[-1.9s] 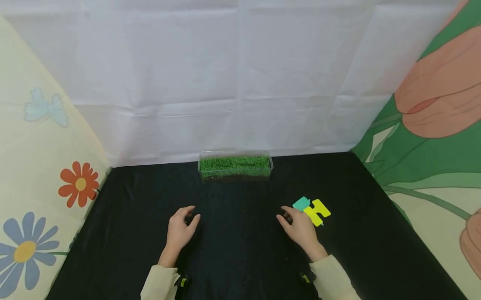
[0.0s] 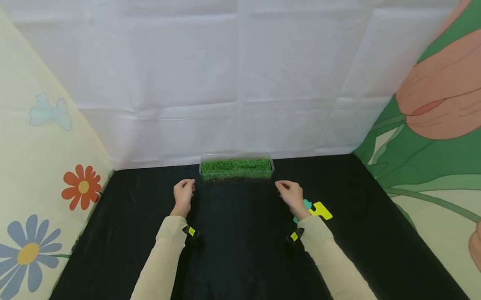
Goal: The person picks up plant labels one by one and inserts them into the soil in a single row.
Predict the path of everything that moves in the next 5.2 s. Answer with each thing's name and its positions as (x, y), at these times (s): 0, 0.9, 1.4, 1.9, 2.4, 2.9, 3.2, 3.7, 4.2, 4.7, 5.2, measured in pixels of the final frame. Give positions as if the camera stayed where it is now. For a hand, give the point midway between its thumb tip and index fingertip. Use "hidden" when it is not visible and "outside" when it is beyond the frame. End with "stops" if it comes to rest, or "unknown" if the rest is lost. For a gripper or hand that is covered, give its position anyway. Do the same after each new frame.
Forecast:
left hand: (204, 181) (206, 171) (209, 170) (211, 171) (210, 172) (210, 172) (210, 173) (210, 175) (210, 177) stops
right hand: (286, 183) (288, 171) (283, 167) (282, 168) (282, 167) (283, 167) (283, 168) (284, 170) (285, 172) stops

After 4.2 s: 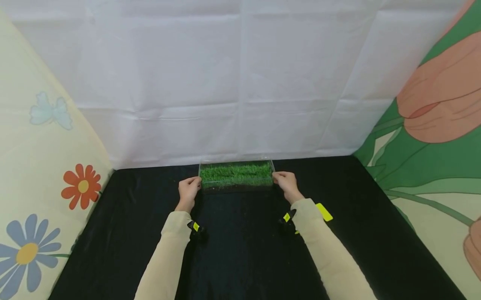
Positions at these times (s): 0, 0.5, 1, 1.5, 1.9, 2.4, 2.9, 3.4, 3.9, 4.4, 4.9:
clear rectangular planter with grass: (237, 175) (237, 177) (238, 179) (238, 181) (239, 182) (238, 183) (238, 185) (238, 187) (239, 188) stops
left hand: (209, 178) (209, 180) (209, 181) (210, 183) (210, 185) (210, 186) (209, 188) (209, 190) (209, 190) stops
right hand: (284, 174) (285, 175) (285, 177) (287, 178) (287, 179) (287, 180) (288, 183) (288, 185) (288, 185) (288, 187) (289, 189)

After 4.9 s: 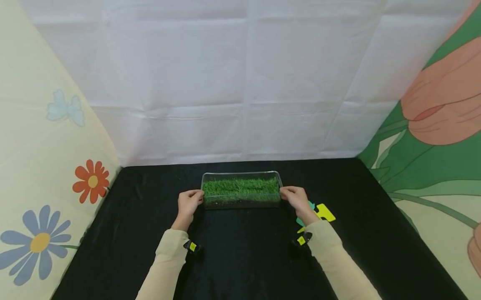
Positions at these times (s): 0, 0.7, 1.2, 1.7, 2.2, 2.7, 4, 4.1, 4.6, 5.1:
clear rectangular planter with grass: (242, 190) (242, 192) (242, 194) (242, 196) (242, 197) stops
left hand: (212, 192) (212, 195) (212, 198) (212, 200) (211, 200) (211, 201) (211, 206) stops
right hand: (292, 189) (292, 192) (292, 194) (293, 196) (293, 196) (293, 196) (294, 202) (294, 202) (295, 203) (300, 203)

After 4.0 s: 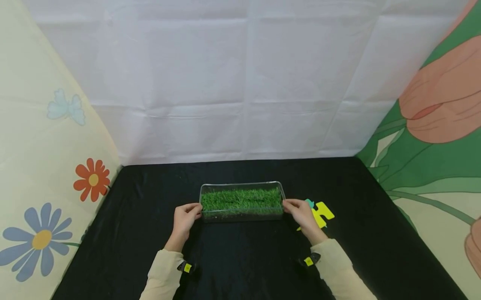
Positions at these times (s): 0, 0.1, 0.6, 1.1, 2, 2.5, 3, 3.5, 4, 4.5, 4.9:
yellow T-shaped plant label: (318, 219) (318, 219) (318, 219) (318, 219) (318, 219) (318, 219) (311, 216) (311, 216) (311, 216) (311, 213) (311, 211)
left hand: (211, 206) (211, 206) (211, 206) (208, 207) (201, 209) (198, 210) stops
right hand: (293, 202) (293, 202) (294, 203) (299, 203) (316, 209) (325, 215) (327, 218) (329, 221) (330, 221) (330, 215) (329, 213)

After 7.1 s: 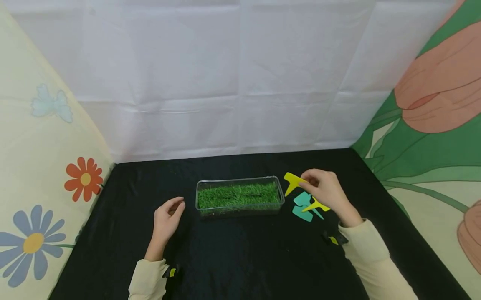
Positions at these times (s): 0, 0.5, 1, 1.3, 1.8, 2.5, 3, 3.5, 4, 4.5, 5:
yellow T-shaped plant label: (292, 182) (279, 182) (276, 183) stops
left hand: (193, 202) (210, 192) (235, 187) (250, 187) (261, 184) (270, 177) (278, 174) (285, 179) (287, 182) stops
right hand: (310, 183) (296, 182) (292, 183) stops

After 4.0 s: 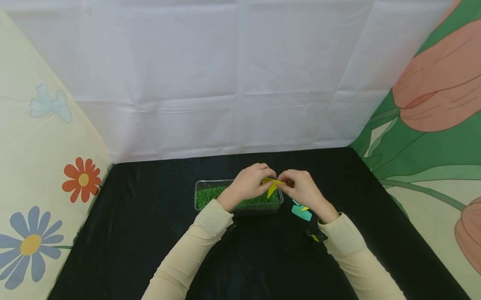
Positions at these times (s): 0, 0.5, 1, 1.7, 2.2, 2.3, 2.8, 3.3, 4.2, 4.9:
yellow T-shaped plant label: (273, 185) (274, 185) (273, 186) (271, 186) (266, 184) (266, 184) (259, 182) (253, 180) (238, 178) (225, 177)
right hand: (287, 185) (287, 185) (287, 185) (294, 191) (295, 210) (296, 216) (294, 223) stops

